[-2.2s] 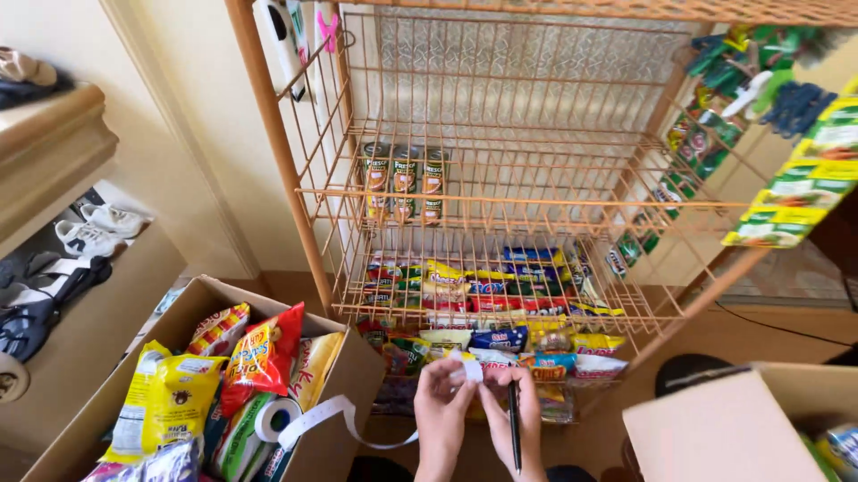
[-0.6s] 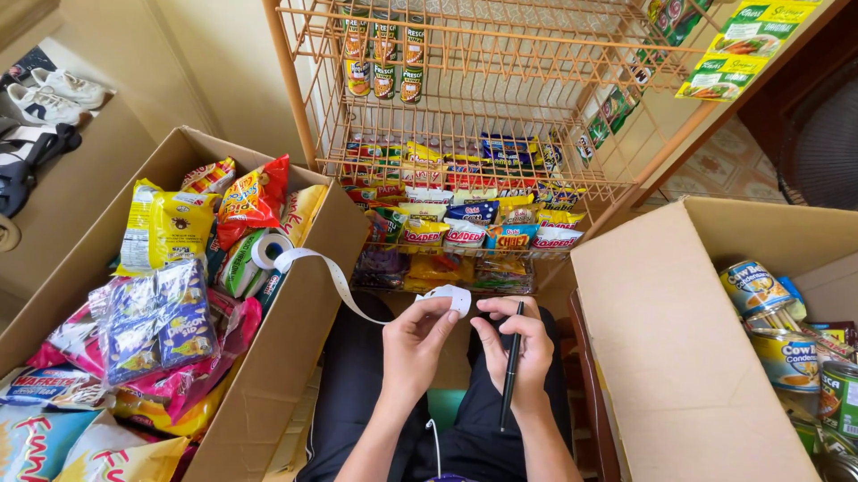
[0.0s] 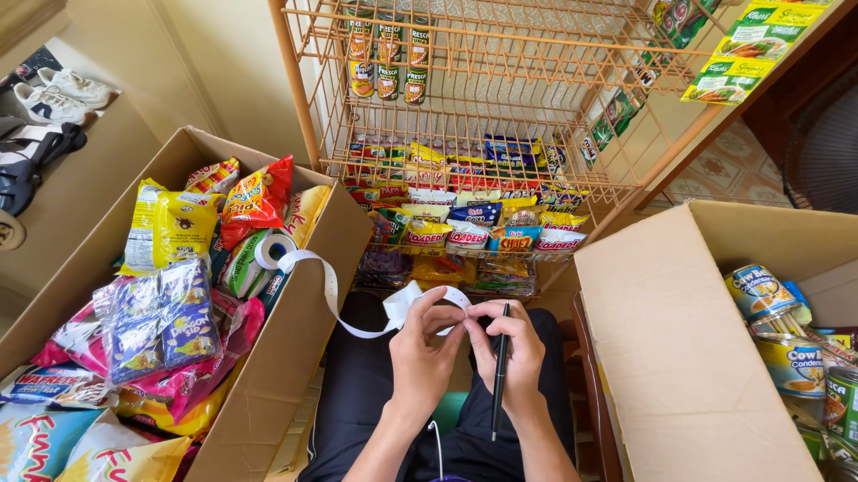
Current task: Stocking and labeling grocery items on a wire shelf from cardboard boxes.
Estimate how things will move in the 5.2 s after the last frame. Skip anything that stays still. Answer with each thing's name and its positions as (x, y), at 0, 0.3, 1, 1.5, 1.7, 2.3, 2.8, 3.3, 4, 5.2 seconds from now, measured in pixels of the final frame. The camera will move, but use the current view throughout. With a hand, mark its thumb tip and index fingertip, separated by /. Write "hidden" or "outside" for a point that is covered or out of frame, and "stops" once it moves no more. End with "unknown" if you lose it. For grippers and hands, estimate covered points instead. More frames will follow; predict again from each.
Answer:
black pen: (500, 371) (506, 371) (500, 386) (836, 460) outside (809, 342) (746, 334) (785, 357) outside (481, 249)
white label strip on a roll: (351, 328) (349, 332) (356, 316) (423, 293) (460, 283) (645, 326) (714, 303) (700, 309) (624, 349) (322, 305)
green Fresca tuna can: hidden hidden hidden hidden hidden (731, 373) (731, 373) (744, 374) (816, 299) (442, 278)
small white price sticker: hidden hidden hidden (580, 303) (650, 328) (775, 339) (809, 320) (795, 332) (732, 324) (447, 279)
left hand: (465, 327)/(441, 289) (467, 327)/(447, 294) (462, 332)/(465, 302) (557, 333)/(576, 305) (601, 349)/(646, 326) (674, 338)/(751, 327) (729, 336)/(788, 329) (704, 334)/(780, 338) (644, 367)/(728, 335) (408, 354)/(441, 288)
right hand: (465, 319)/(492, 328) (477, 318)/(499, 324) (474, 329)/(489, 334) (770, 369)/(759, 353) outside/(849, 323) (781, 329)/(805, 328) (732, 332)/(752, 323) (770, 372)/(777, 345) (853, 300)/outside (471, 238)/(440, 241)

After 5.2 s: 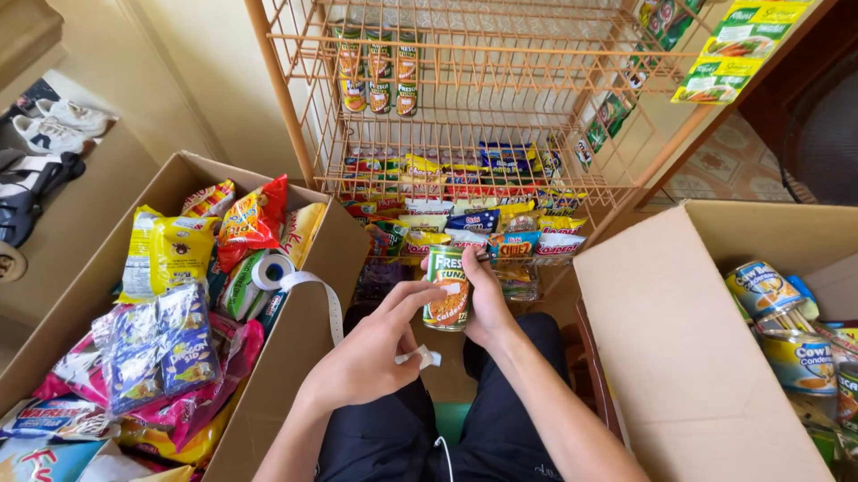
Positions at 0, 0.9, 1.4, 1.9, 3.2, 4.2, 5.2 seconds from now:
black pen: (483, 257) (495, 297) (493, 304) (500, 307) (519, 353) (520, 402) (520, 408)
white label strip on a roll: (335, 319) (338, 334) (338, 333) (341, 328) (355, 323) stops
green Fresca tuna can: (446, 287) (457, 320) (456, 326) (460, 325) (424, 333) (444, 347) (444, 348)
small white price sticker: (452, 288) (468, 336) hidden hidden (429, 335) (448, 352) (447, 353)
left hand: (418, 361)/(446, 297) (422, 385)/(458, 333) (415, 382)/(450, 322) (407, 391)/(458, 316) (406, 312)/(426, 288) (437, 325)/(445, 297) (436, 327)/(444, 298)
right hand: (472, 247)/(443, 251) (486, 287)/(479, 282) (466, 318)/(477, 292) (468, 319)/(480, 291) (531, 357)/(476, 314) (470, 345)/(482, 372) (473, 345)/(485, 378)

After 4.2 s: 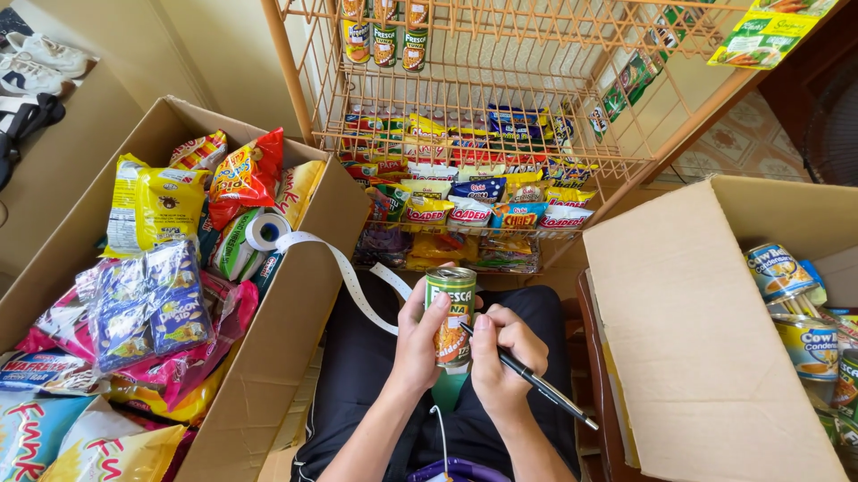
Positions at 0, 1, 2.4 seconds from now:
black pen: (531, 376) (531, 383) (513, 244)
green Fresca tuna can: (450, 317) (450, 318) (450, 198)
small white price sticker: (456, 323) (455, 323) (455, 216)
left hand: (446, 295)/(454, 266) (445, 297)/(453, 267) (438, 183)/(448, 157)
right hand: (481, 316)/(492, 345) (485, 317)/(495, 351) (446, 240)/(475, 216)

